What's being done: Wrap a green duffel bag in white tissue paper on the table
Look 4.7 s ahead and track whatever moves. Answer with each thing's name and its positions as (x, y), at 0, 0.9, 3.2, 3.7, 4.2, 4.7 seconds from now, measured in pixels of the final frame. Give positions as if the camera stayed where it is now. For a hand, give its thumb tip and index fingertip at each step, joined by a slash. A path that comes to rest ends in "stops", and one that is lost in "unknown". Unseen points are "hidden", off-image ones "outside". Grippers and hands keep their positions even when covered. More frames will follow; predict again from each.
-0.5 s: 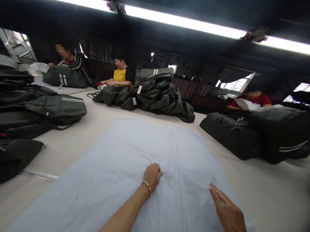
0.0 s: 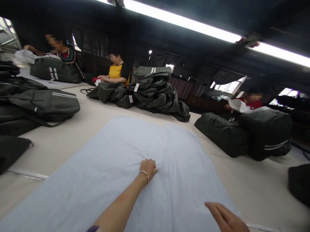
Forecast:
white tissue paper sheet: (124, 175) (130, 173) (107, 184) (113, 182) (112, 184) (108, 182)
left hand: (156, 170)/(155, 169) (153, 166)/(152, 168) (139, 214)/(145, 196) (149, 219)/(156, 193) (153, 227)/(156, 190) outside/(154, 192)

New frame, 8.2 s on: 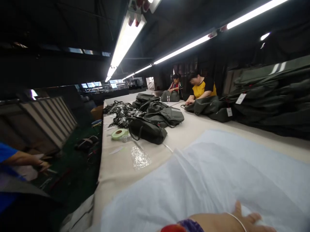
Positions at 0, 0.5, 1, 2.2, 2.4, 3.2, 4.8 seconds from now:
white tissue paper sheet: (203, 190) (203, 190) (203, 190) (203, 190) (215, 192) (220, 183) outside

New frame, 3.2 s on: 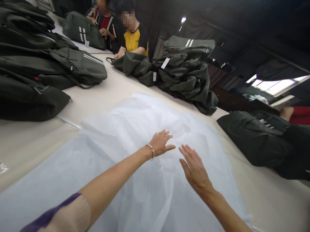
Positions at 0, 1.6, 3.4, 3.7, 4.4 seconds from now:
white tissue paper sheet: (136, 164) outside hidden hidden hidden
left hand: (174, 148)/(172, 137) outside unknown
right hand: (182, 159)/(179, 148) outside unknown

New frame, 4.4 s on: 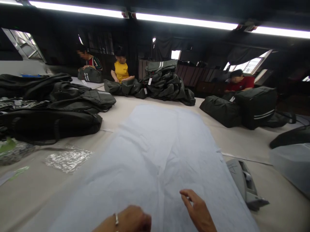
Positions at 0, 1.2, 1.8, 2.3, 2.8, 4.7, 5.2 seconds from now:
white tissue paper sheet: hidden (137, 168) (141, 157) (145, 158) stops
strip of clear tape: hidden hidden hidden hidden hidden (188, 134) (173, 134)
right hand: (183, 196)/(180, 193) (175, 174)/(173, 171) (164, 147)/(165, 139) (172, 132)/(175, 128) (199, 148)/(198, 147) (188, 135)/(188, 139) (174, 136)/(177, 138)

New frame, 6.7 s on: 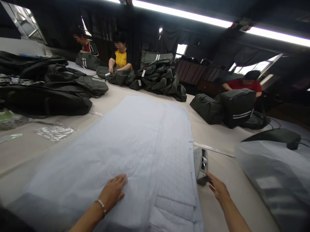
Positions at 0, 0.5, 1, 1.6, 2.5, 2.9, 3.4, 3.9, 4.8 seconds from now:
strip of clear tape: hidden (205, 177) (180, 175) (137, 157) (144, 162) (140, 173) (126, 182) (131, 184) (139, 158)
left hand: (118, 195)/(127, 181) (118, 195)/(128, 180) (126, 198)/(132, 178) (128, 199)/(128, 175) (112, 192)/(114, 170) (112, 191)/(114, 170) (123, 187)/(125, 184) (128, 187)/(130, 188) (130, 183)/(128, 166)
right hand: (206, 171)/(207, 174) (208, 182)/(211, 183) (173, 172)/(174, 172) (137, 156)/(140, 159) (143, 163)/(145, 164) (140, 173)/(142, 173) (129, 184)/(128, 182) (131, 185)/(131, 184) (138, 157)/(141, 159)

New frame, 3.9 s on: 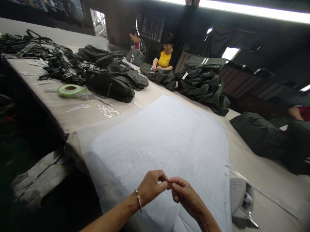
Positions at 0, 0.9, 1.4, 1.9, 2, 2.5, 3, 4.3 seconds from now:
white tissue paper sheet: (145, 151) (145, 151) (145, 151) (145, 151) (145, 151) (145, 151) (155, 144) (156, 143)
strip of clear tape: (169, 182) (172, 159) (166, 154) (167, 154) (167, 155) hidden hidden (182, 141)
left hand: (168, 183)/(169, 185) (158, 177)/(158, 161) (157, 178)/(156, 159) (157, 178)/(156, 159) (157, 179)/(156, 159) (153, 168)/(155, 152) (163, 157)/(163, 144) (141, 181)/(149, 164)
right hand: (172, 184)/(169, 181) (174, 158)/(174, 161) (168, 154)/(169, 158) unknown

